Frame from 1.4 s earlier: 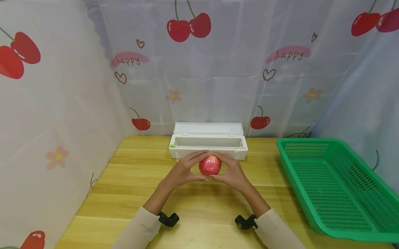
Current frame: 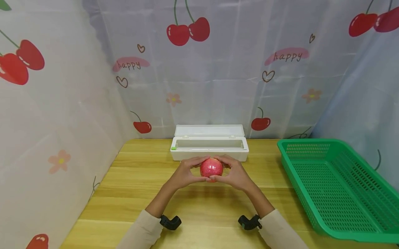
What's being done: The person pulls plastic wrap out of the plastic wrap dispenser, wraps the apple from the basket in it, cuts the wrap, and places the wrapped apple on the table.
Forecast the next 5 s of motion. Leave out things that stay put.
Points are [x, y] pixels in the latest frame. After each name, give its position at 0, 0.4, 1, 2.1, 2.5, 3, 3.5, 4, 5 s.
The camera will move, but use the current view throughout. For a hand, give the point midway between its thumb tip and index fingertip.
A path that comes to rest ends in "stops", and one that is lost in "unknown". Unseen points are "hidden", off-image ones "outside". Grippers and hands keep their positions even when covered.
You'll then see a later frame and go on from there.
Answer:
clear plastic wrap sheet: [211, 166] [211, 167] [209, 167] [207, 166] [207, 166] [208, 167] [209, 168] [212, 170] [221, 175]

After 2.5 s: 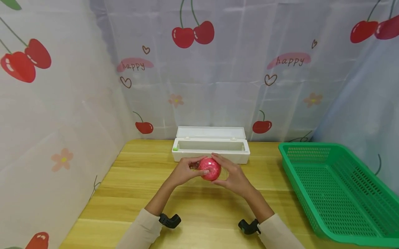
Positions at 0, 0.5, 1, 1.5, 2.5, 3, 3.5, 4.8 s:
clear plastic wrap sheet: [209, 167] [210, 168] [211, 169] [213, 171] [222, 176] [223, 179] [220, 179] [213, 174]
left hand: [209, 165] [211, 166] [210, 165] [210, 167] [213, 175] [213, 176] [212, 174] [211, 171]

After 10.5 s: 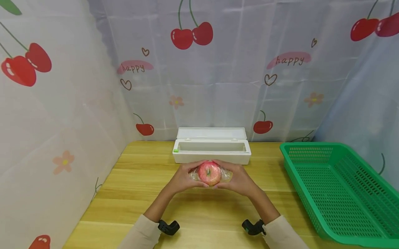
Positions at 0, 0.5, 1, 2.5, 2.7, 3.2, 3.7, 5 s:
right hand: [215, 175] [215, 173] [216, 173] [220, 166] [220, 167] [220, 167] [220, 169] [218, 175]

